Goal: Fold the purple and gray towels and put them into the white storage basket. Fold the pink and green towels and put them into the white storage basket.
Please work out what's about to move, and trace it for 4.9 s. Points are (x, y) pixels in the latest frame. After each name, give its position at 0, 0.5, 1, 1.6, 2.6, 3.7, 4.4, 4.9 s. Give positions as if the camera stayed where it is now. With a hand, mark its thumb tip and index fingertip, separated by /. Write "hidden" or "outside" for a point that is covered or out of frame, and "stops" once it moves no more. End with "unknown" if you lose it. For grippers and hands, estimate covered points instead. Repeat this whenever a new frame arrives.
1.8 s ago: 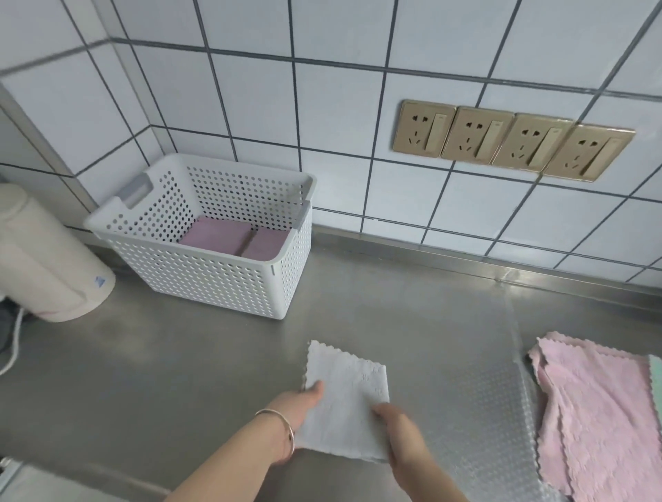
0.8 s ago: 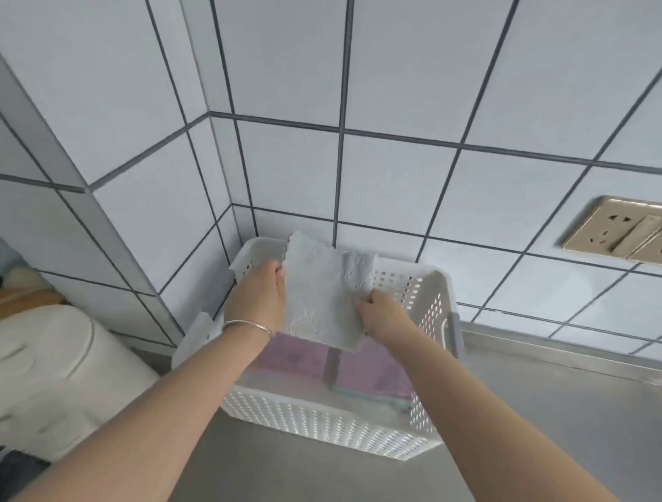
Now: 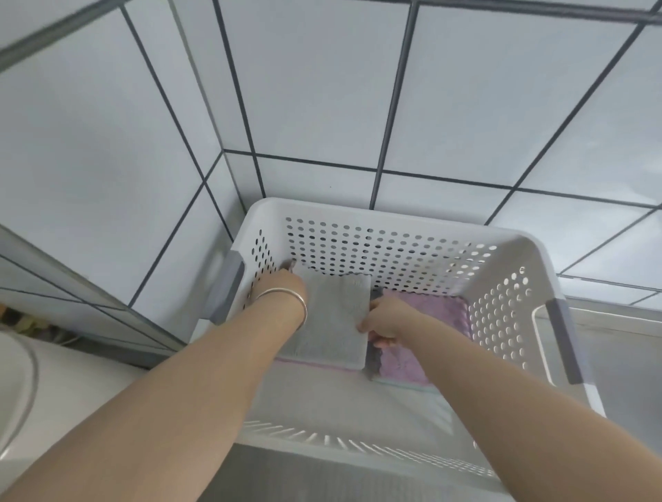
left hand: (275, 300)/(271, 269) (324, 356)/(330, 290) (311, 353)/(327, 291) (640, 340)/(618, 309) outside outside outside outside
right hand: (360, 328)/(360, 320) (330, 352)/(338, 290) (330, 351)/(339, 292) (621, 361)/(587, 331) outside outside unknown

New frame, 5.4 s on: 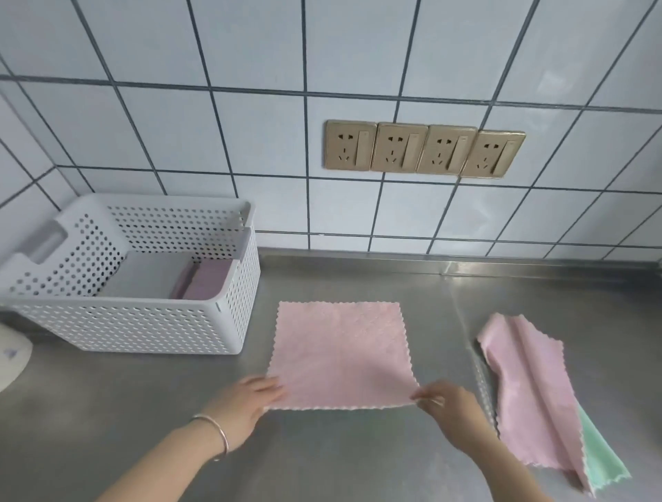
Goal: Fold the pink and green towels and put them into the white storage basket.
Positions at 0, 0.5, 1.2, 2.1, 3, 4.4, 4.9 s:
pink and green towel: (341, 354) (340, 388) (341, 385) (341, 385) (340, 385) (339, 421) (339, 403)
left hand: (261, 421)/(287, 392) (278, 437)/(284, 420) (323, 357)/(313, 331) (316, 474)/(317, 430) (263, 454)/(284, 429) (265, 398)/(272, 401) (268, 373)/(270, 383)
right hand: (418, 406)/(411, 406) (396, 432)/(405, 438) (357, 341)/(368, 324) (353, 464)/(351, 424) (423, 467)/(410, 460) (418, 416)/(422, 426) (402, 368)/(401, 369)

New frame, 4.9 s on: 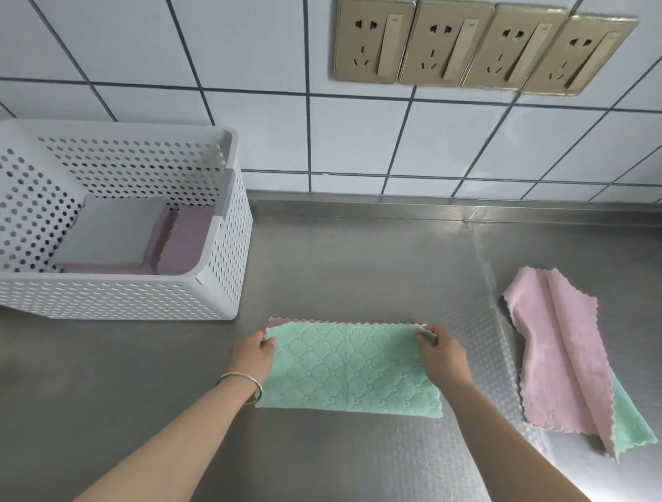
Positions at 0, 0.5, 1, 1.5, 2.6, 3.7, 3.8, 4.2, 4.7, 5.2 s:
pink and green towel: (350, 367) (348, 366) (348, 363) (350, 366) (350, 366) (322, 358) (310, 358) stops
left hand: (269, 338)/(272, 347) (269, 331)/(267, 347) (265, 326)/(260, 331) (282, 377)/(278, 338) (348, 403)/(329, 359) (391, 334)/(376, 330) (372, 325)/(357, 349) (287, 328)/(277, 348) (282, 340)/(275, 327) (241, 338)/(249, 327)
right hand: (421, 332)/(419, 331) (419, 328)/(421, 328) (426, 332)/(444, 332) (437, 391)/(444, 387) (369, 378)/(400, 358) (380, 365)/(379, 354) (348, 386)/(353, 371) (337, 433)/(325, 350) (341, 405)/(329, 350) (327, 384)/(321, 351)

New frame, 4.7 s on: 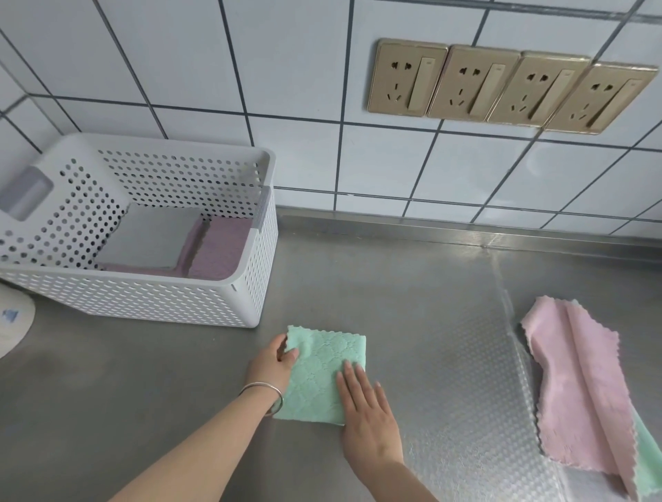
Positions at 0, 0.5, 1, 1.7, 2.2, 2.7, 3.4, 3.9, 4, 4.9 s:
pink and green towel: (321, 375) (324, 372) (324, 372) (324, 372) (323, 389) (347, 420) (97, 155) (200, 222) (207, 230) (218, 242)
left hand: (300, 351)/(293, 338) (262, 346)/(269, 336) (321, 384)/(315, 344) (324, 380)/(317, 345) (292, 380)/(285, 381) (315, 399)/(324, 416) (25, 120)/(56, 157) (181, 216)/(181, 228) (191, 226)/(185, 233) (226, 236)/(228, 209)
right hand: (355, 421)/(345, 365) (343, 398)/(338, 365) (336, 381)/(348, 347) (335, 384)/(343, 353) (350, 397)/(348, 399) (383, 413)/(381, 425) (174, 162)/(170, 168) (246, 213)/(253, 199) (251, 220)/(256, 211) (241, 231)/(252, 218)

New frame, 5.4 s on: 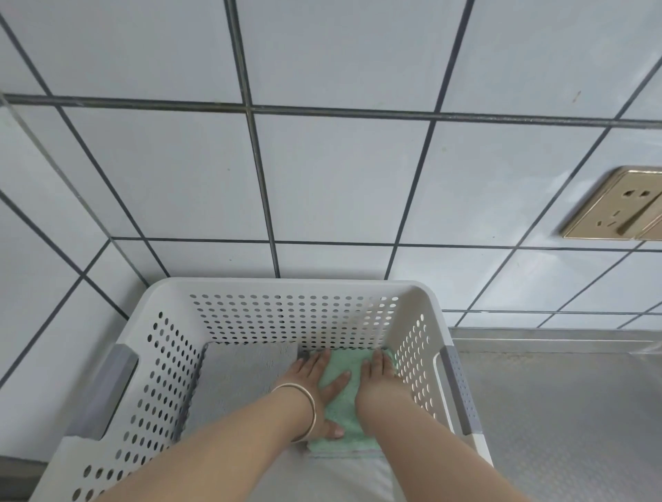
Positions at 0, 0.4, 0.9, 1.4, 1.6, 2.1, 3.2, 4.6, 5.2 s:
left hand: (341, 425)/(350, 365) (343, 391)/(340, 364) outside outside outside outside outside outside outside
right hand: (368, 399)/(369, 348) (362, 368)/(357, 351) (527, 496)/outside outside outside outside outside outside outside

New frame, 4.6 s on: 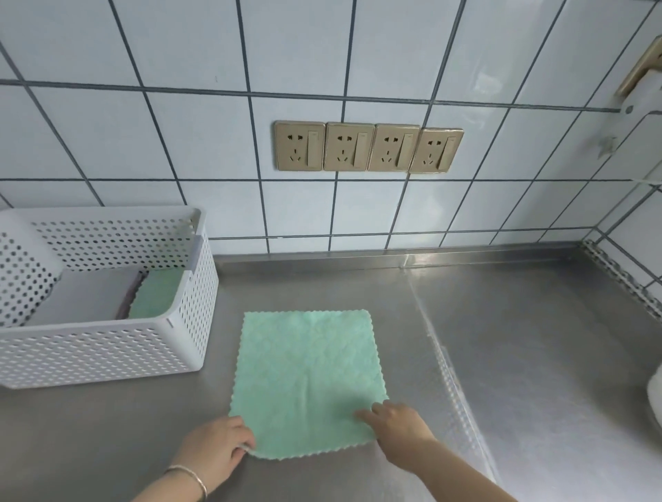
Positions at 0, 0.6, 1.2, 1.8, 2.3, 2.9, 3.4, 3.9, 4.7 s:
pink and green towel: (307, 381) (310, 388) (311, 384) (309, 382) (309, 382) (309, 382) (309, 382) (308, 377) (307, 452)
left hand: outside/(242, 468) (234, 362)/(235, 357) (238, 324)/(236, 317) (288, 342)/(276, 316) (289, 383)/(281, 357) (261, 439)/(248, 410) (247, 490)/(273, 453) (231, 427)/(253, 417) (230, 447)/(216, 459)
right hand: (387, 428)/(356, 406) (385, 350)/(384, 361) (371, 320)/(373, 327) (323, 333)/(333, 312) (317, 387)/(318, 368) (365, 434)/(379, 410) (381, 453)/(360, 440) (389, 431)/(380, 429) (388, 437)/(397, 445)

